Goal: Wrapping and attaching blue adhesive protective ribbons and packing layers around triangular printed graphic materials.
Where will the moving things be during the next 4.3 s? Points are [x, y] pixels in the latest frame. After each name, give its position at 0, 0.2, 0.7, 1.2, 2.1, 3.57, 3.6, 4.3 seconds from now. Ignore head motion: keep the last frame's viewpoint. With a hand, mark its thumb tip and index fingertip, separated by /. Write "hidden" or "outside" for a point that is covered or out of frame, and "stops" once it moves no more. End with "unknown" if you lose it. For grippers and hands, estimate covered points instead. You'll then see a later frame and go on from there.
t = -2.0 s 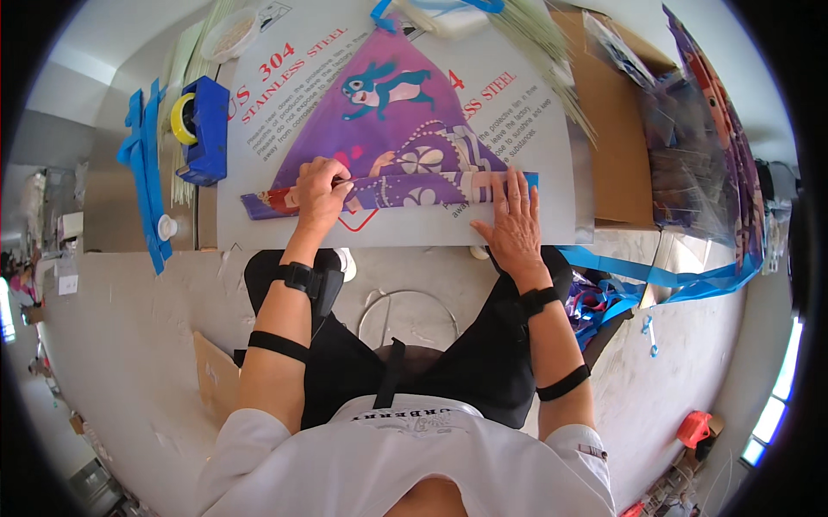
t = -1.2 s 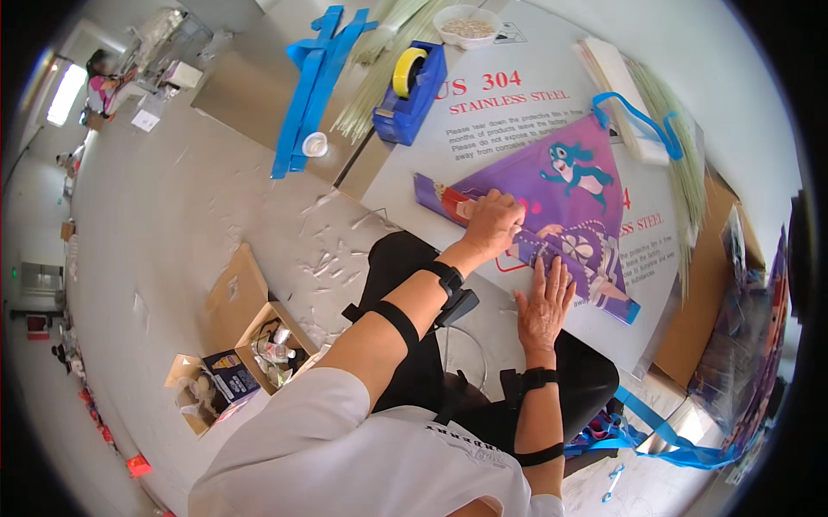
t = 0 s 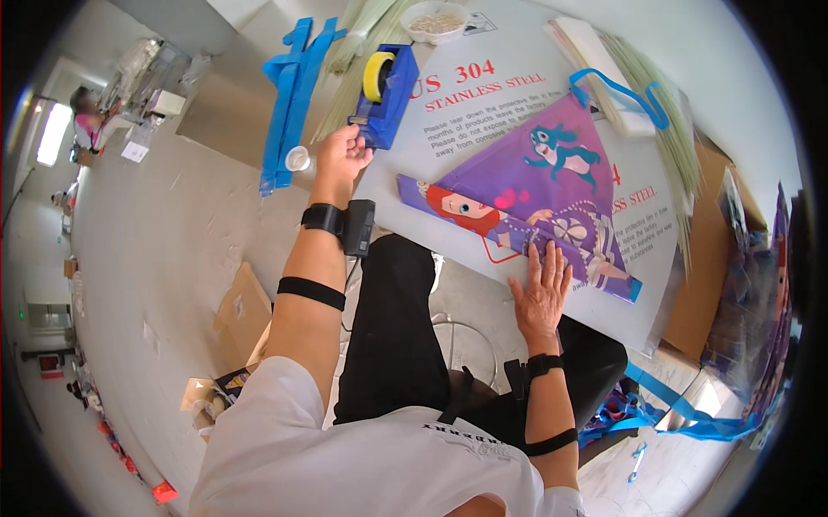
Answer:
left hand: [353, 124]/[349, 127] [352, 127]/[349, 134] [512, 206]/[510, 200] [302, 122]/[290, 100] [323, 112]/[321, 93] [387, 191]/[408, 182] [390, 188]/[411, 178] [503, 226]/[523, 213]

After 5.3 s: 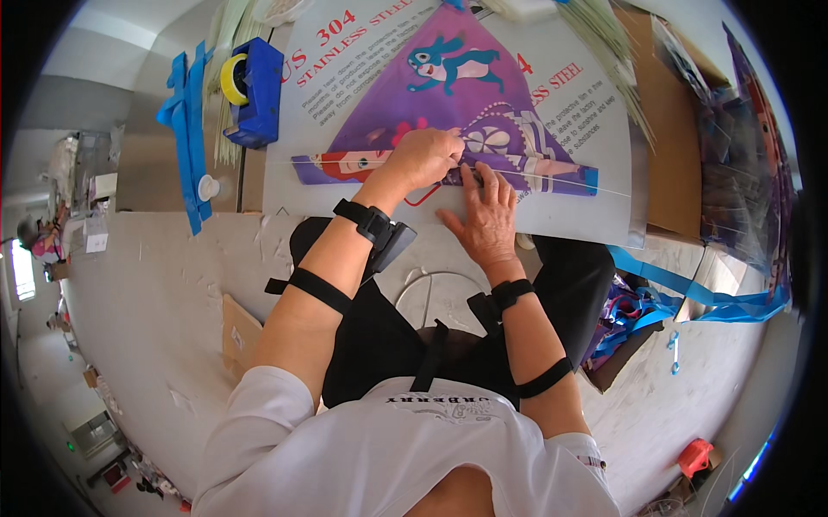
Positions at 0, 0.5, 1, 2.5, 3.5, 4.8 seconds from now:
purple printed triangular kite: [450, 116] [449, 114] [454, 126] [483, 162] [488, 166] [474, 160]
thin pale rod: [466, 167] [461, 167] [458, 187] [483, 198] [482, 205] [465, 200]
blue ribbon tail: outside outside outside [523, 98] [601, 194] [601, 194]
left hand: [455, 161]/[450, 158] [441, 156]/[424, 144] [368, 140]/[346, 121] [355, 175]/[353, 176] [369, 184]/[371, 162] [375, 169]/[357, 162]
right hand: [443, 213]/[468, 167] [460, 197]/[467, 166] [467, 208]/[466, 193] [509, 180]/[518, 167] [462, 231]/[482, 171] [500, 218]/[519, 167]

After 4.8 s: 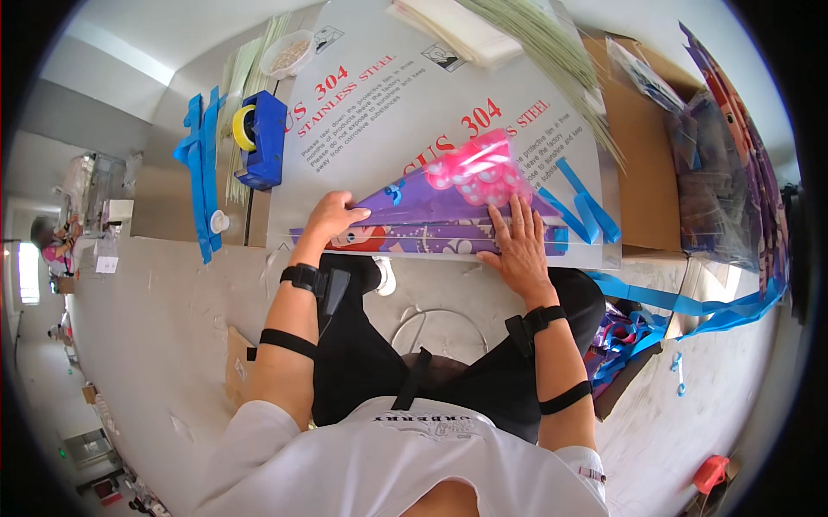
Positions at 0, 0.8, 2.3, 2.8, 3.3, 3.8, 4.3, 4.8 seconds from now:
purple printed triangular kite: [453, 200] [438, 166] [439, 146] [439, 161] [449, 160] stops
thin pale rod: [446, 238] [405, 176] [416, 174] stops
left hand: [366, 212]/[352, 205] [399, 92]/[392, 82] [227, 217]/[227, 219] [433, 214]/[438, 185] [403, 193]/[411, 171] [390, 192]/[392, 169] [387, 194]/[390, 169] [388, 192]/[384, 163]
right hand: [479, 253]/[493, 204] [432, 283]/[459, 227] [440, 268]/[459, 218] [442, 274]/[454, 227] [545, 376]/[542, 382] [585, 381]/[582, 382] [582, 385]/[587, 384] [582, 393]/[591, 383]

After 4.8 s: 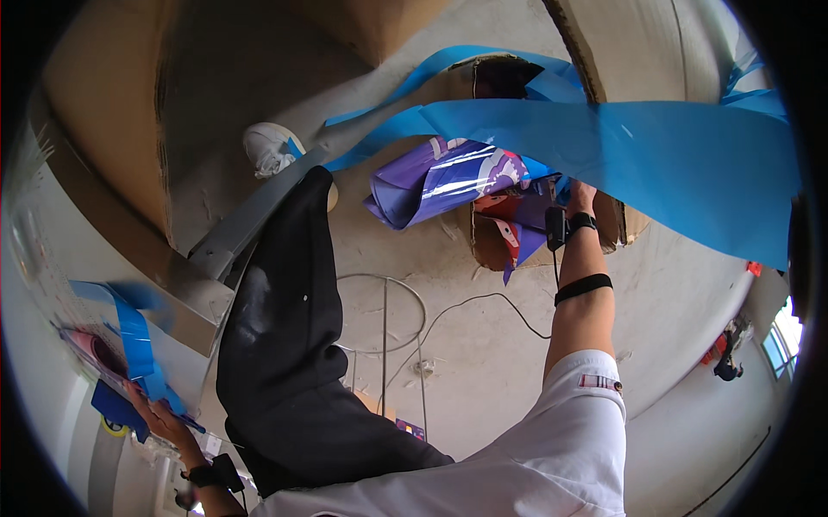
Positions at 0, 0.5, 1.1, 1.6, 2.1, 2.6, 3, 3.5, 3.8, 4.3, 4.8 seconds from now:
second blue ribbon tail: hidden [576, 194] [629, 261] [182, 478] [184, 418] [185, 425] [227, 475] [233, 471] stops
left hand: [146, 400]/[127, 383] [149, 383]/[130, 370] [144, 355]/[129, 345] [148, 356]/[133, 347] [152, 367]/[137, 359] [162, 366]/[158, 355] [163, 366]/[158, 356] [160, 359]/[134, 353] [141, 383]/[119, 384] [135, 410]/[138, 410] [143, 421]/[145, 425]
right hand: [571, 189]/[572, 170] [596, 195]/[596, 197] [685, 360]/[679, 347] [183, 429]/[189, 430] [176, 364]/[184, 366] [180, 360]/[181, 350] [197, 372]/[164, 365] [195, 376]/[164, 359] [198, 367]/[165, 350] [199, 361]/[165, 345] [199, 360]/[164, 344]

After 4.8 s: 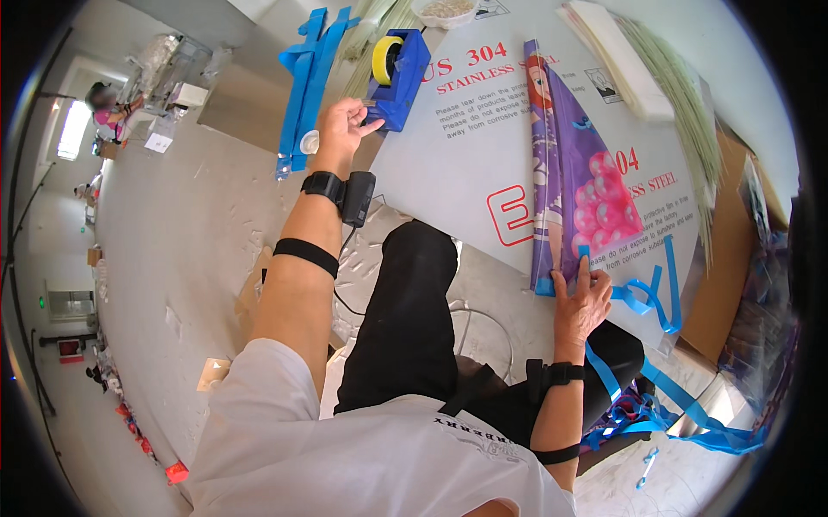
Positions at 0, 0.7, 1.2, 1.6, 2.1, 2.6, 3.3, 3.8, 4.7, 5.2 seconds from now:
purple printed triangular kite: [573, 184] [573, 184] [573, 184] [573, 184] [573, 184] [573, 184] [573, 184] [578, 185] [571, 200] [575, 212]
thin pale rod: [538, 197] [538, 197] [538, 197] [538, 197] [538, 197] [538, 197] [538, 197] [539, 186] [545, 218] [559, 238]
left hand: [360, 100]/[354, 101] [367, 129]/[366, 133] [384, 129]/[380, 134] [567, 235]/[565, 225] [578, 240]/[581, 230] [574, 240]/[579, 233] [534, 169]/[549, 168] [532, 186]/[549, 178] [552, 251]/[556, 242] [518, 233]/[530, 220]
right hand: [557, 277]/[587, 259] [555, 276]/[585, 259] [555, 276]/[585, 258] [550, 276]/[583, 260] [547, 275]/[579, 258] [547, 275]/[579, 258] [549, 279]/[582, 261] [524, 271]/[542, 247] [579, 286]/[587, 262] [612, 296]/[616, 271]

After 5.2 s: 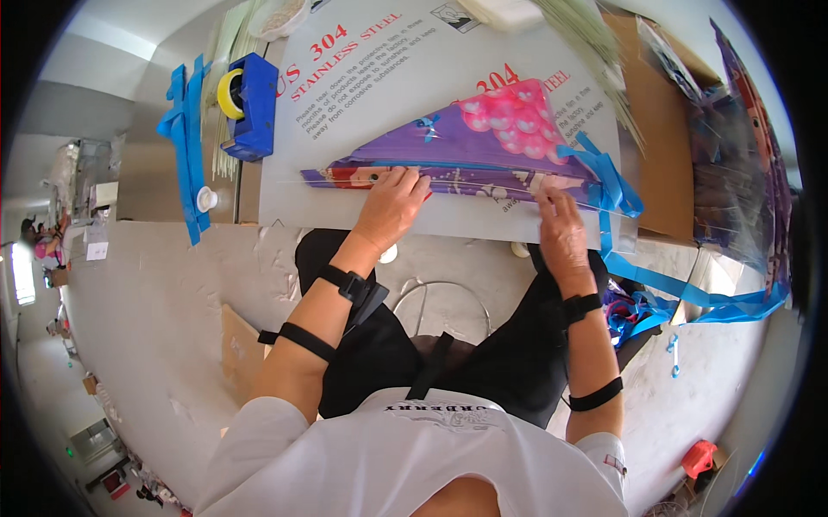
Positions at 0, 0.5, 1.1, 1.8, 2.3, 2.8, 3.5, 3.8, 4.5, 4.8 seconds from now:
purple printed triangular kite: [466, 153] [478, 150] [484, 149] [494, 145] stops
thin pale rod: [459, 185] [476, 183] [484, 184] [527, 188] stops
blue ribbon tail: [611, 178] [611, 178] [611, 178] [611, 178] [608, 177] [462, 119] [535, 156] stops
second blue ribbon tail: [605, 233] [605, 233] [605, 233] [605, 233] [596, 215] [448, 131] [451, 159] [451, 159] [608, 177] [627, 202]
left hand: [419, 197]/[426, 180] [417, 146]/[416, 123] [404, 151]/[391, 136] [473, 176]/[485, 163] [580, 149]/[581, 140] [308, 97]/[302, 85] [494, 210]/[512, 182] [502, 224]/[516, 178] stops
right hand: [547, 217]/[539, 191] [518, 211]/[516, 195] [526, 206]/[522, 197] [498, 206]/[531, 162] [497, 208]/[508, 168] [487, 197]/[515, 157] [502, 199]/[529, 160] [510, 199]/[533, 161] [613, 203]/[633, 182] [662, 258]/[668, 244]

